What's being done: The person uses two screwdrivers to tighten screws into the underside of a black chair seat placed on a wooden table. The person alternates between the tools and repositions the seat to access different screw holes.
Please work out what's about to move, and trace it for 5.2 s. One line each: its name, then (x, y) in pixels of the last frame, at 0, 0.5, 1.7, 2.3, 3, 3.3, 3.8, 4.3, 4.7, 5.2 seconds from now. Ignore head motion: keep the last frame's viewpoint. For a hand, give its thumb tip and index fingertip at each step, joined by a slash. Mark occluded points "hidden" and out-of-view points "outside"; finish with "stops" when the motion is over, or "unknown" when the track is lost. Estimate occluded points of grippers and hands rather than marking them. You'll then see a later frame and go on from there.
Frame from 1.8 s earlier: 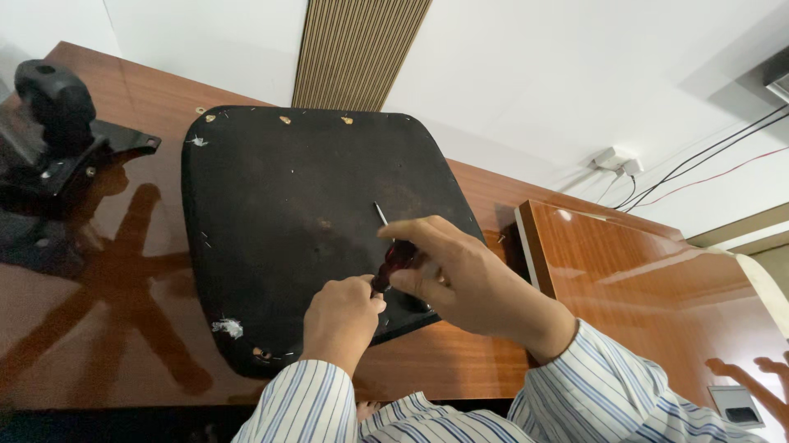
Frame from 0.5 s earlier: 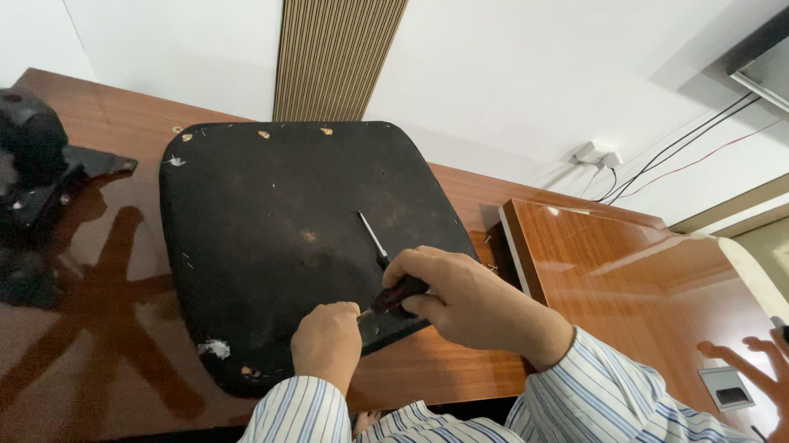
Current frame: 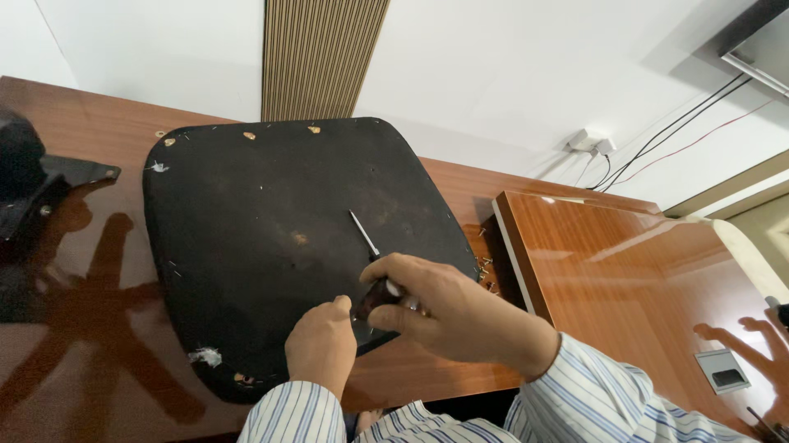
red and black screwdriver: (367, 304) (362, 304) (367, 298) (367, 306) (373, 301) (369, 307) (380, 292) (381, 299) (384, 294) (370, 300)
left hand: (338, 319)/(338, 324) (336, 325)/(337, 321) (344, 323)/(338, 324) (344, 321)/(342, 318) (342, 321)/(336, 324) (350, 329)/(331, 332) (347, 323)/(339, 332) (348, 333)/(338, 341) (351, 329)/(341, 335) (357, 326)/(351, 329)
right hand: (371, 317)/(367, 292) (349, 321)/(353, 295) (356, 313)/(362, 280) (368, 314)/(366, 293) (380, 297)/(395, 270) (389, 311)/(375, 306) (384, 296)/(389, 246) (375, 315)/(376, 284) (376, 307)/(383, 286) (377, 314)/(363, 282)

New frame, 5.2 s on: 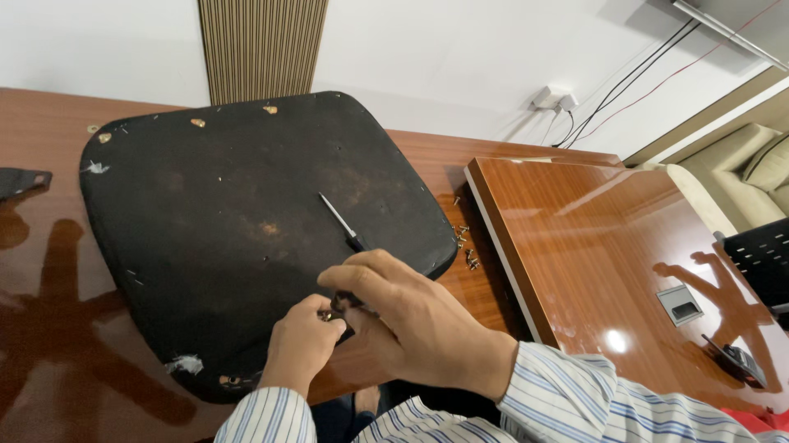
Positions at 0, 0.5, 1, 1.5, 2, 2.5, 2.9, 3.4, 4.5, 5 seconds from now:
red and black screwdriver: (341, 303) (342, 303) (343, 304) (344, 291) (345, 285) (330, 289) (328, 311) (334, 306) (367, 259) (432, 246)
left hand: (343, 317)/(339, 320) (353, 327)/(339, 334) (359, 313)/(341, 308) (362, 306)/(340, 300) (340, 311)/(320, 283) (344, 301)/(335, 278) (351, 310)/(340, 296) (330, 329)/(314, 304) (321, 336)/(313, 324) (323, 333)/(314, 320)
right hand: (351, 316)/(329, 285) (349, 334)/(339, 321) (338, 302)/(341, 293) (358, 295)/(349, 287) (365, 279)/(355, 264) (328, 279)/(330, 262) (325, 316)/(325, 310) (357, 304)/(344, 297) (417, 244)/(409, 230) (473, 256)/(467, 259)

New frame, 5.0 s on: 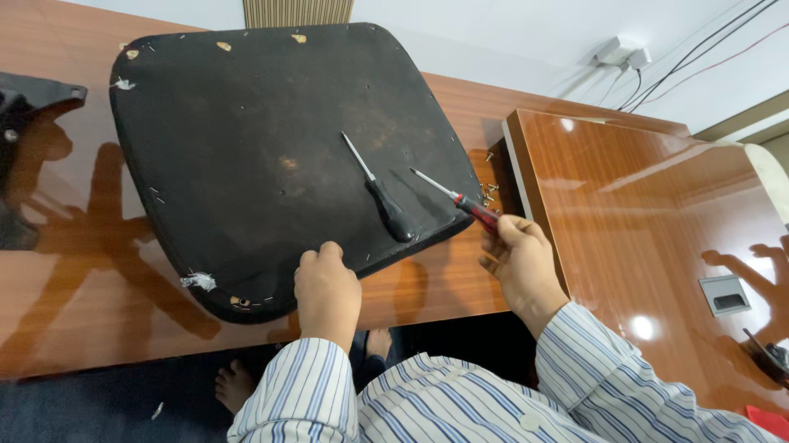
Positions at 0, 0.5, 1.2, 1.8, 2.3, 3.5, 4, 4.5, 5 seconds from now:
red and black screwdriver: (461, 201) (443, 210) (503, 234) (505, 272) (513, 263) (440, 224) (376, 200) (348, 218) (372, 228)
black-handled screwdriver: (372, 182) (372, 182) (372, 182) (372, 182) (372, 182) (372, 182) (349, 203) (247, 241) (80, 309)
small metal screw: hidden (340, 268) (459, 264) (475, 273) hidden hidden hidden hidden hidden
left hand: (343, 267)/(334, 254) (345, 271)/(340, 262) (449, 265)/(446, 251) (451, 294)/(443, 285) (438, 300)/(428, 290) (234, 314)/(213, 315) (254, 294)/(203, 286) (300, 253)/(283, 254) (159, 301)/(137, 323)
right hand: (501, 217)/(494, 220) (481, 230)/(474, 235) (470, 259)/(469, 261) (486, 271)/(480, 273) (489, 270)/(487, 270) (416, 249)/(424, 250) (366, 245)/(384, 240) (335, 259)/(347, 256) (359, 264)/(370, 263)

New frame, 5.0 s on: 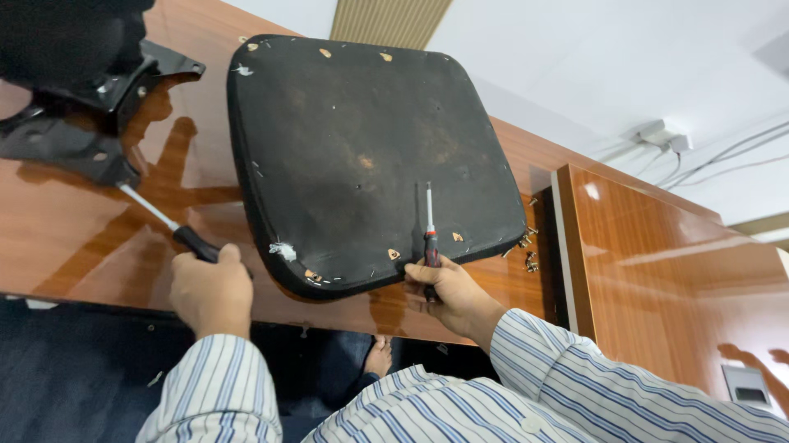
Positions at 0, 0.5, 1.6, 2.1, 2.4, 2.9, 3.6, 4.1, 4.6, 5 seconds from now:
black chair seat: (367, 164) (367, 164) (354, 156) (359, 149) (360, 151) (362, 148) (372, 146) (346, 142) (326, 141) (330, 146)
red and black screwdriver: (430, 237) (451, 242) (474, 213) (432, 256) (451, 230) (448, 258) (477, 236) (458, 218) (411, 237) (464, 200)
left hand: (231, 247)/(207, 261) (229, 249)/(185, 251) (339, 247)/(280, 252) (317, 218)/(252, 220) (344, 253)/(270, 257) (260, 188)/(207, 172) (291, 196)/(225, 179) (285, 241)/(224, 234) (279, 245)/(233, 243) (324, 242)/(274, 244)
right hand: (409, 267)/(419, 269) (427, 262)/(433, 265) (449, 239)/(457, 241) (436, 293)/(440, 288) (450, 264)/(467, 232) (444, 295)/(461, 265) (459, 268)/(483, 254) (460, 260)/(485, 217) (419, 274)/(427, 262) (452, 239)/(462, 230)

